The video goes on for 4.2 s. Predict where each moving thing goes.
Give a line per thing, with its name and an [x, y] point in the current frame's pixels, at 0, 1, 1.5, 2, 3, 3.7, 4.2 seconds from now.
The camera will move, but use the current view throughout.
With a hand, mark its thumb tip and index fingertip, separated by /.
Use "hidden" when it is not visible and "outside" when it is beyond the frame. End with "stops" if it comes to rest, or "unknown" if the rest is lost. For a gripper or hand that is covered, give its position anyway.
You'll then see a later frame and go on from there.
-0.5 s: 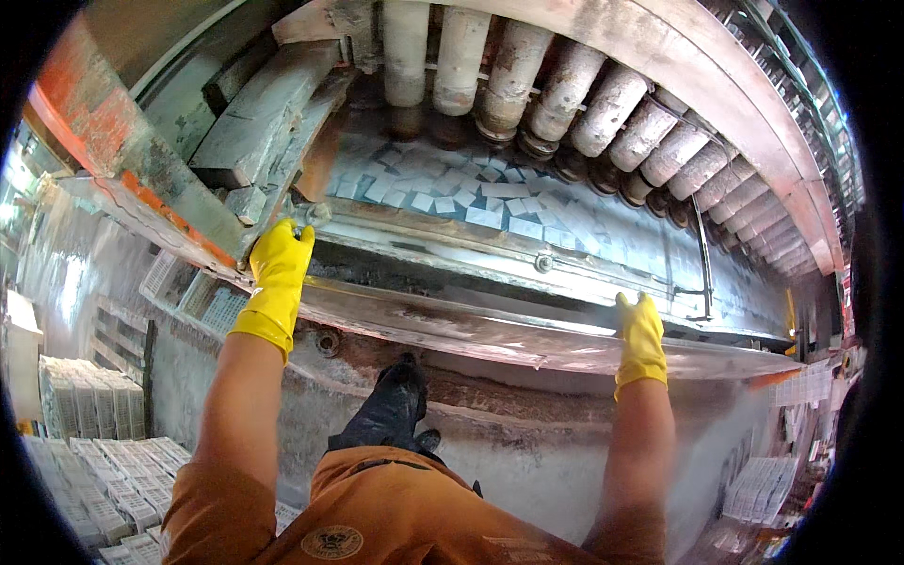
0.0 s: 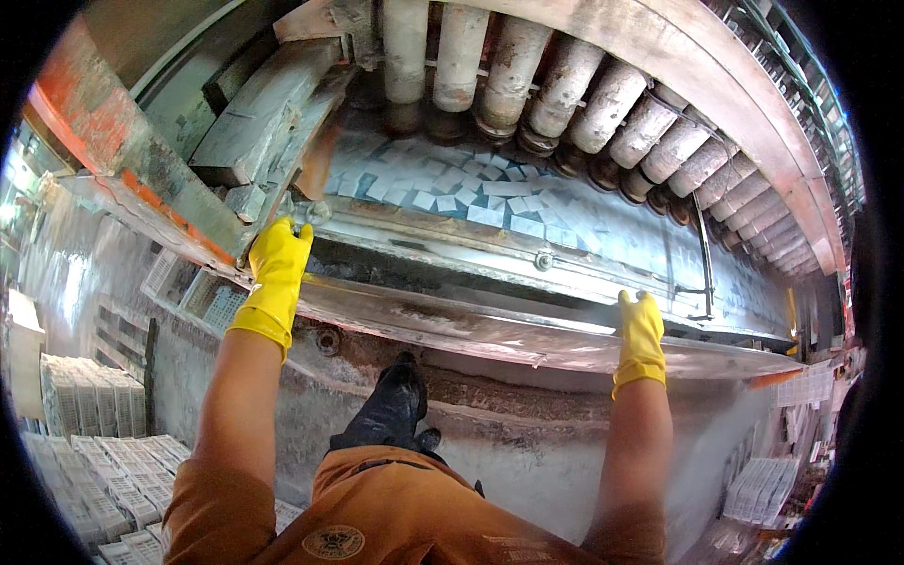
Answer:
left hand: [307, 226]/[290, 227] [318, 201]/[298, 204] [322, 190]/[302, 196] [328, 174]/[308, 181] [326, 184]/[306, 188] [320, 197]/[300, 200] [316, 213]/[294, 210]
right hand: [624, 292]/[644, 294] [626, 256]/[643, 258] [628, 244]/[641, 246] [625, 222]/[637, 226] [626, 234]/[640, 237] [626, 250]/[640, 254] [628, 271]/[643, 273]

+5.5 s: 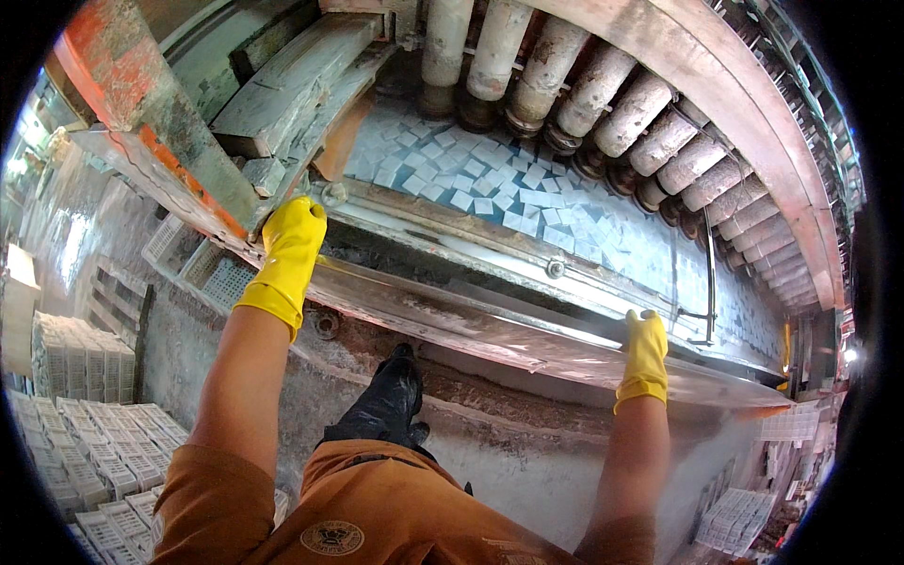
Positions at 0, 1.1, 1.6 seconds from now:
left hand: [318, 208]/[307, 208] [337, 182]/[319, 183] [343, 169]/[324, 170]
right hand: [632, 311]/[644, 314] [636, 274]/[650, 280] [639, 256]/[652, 261]

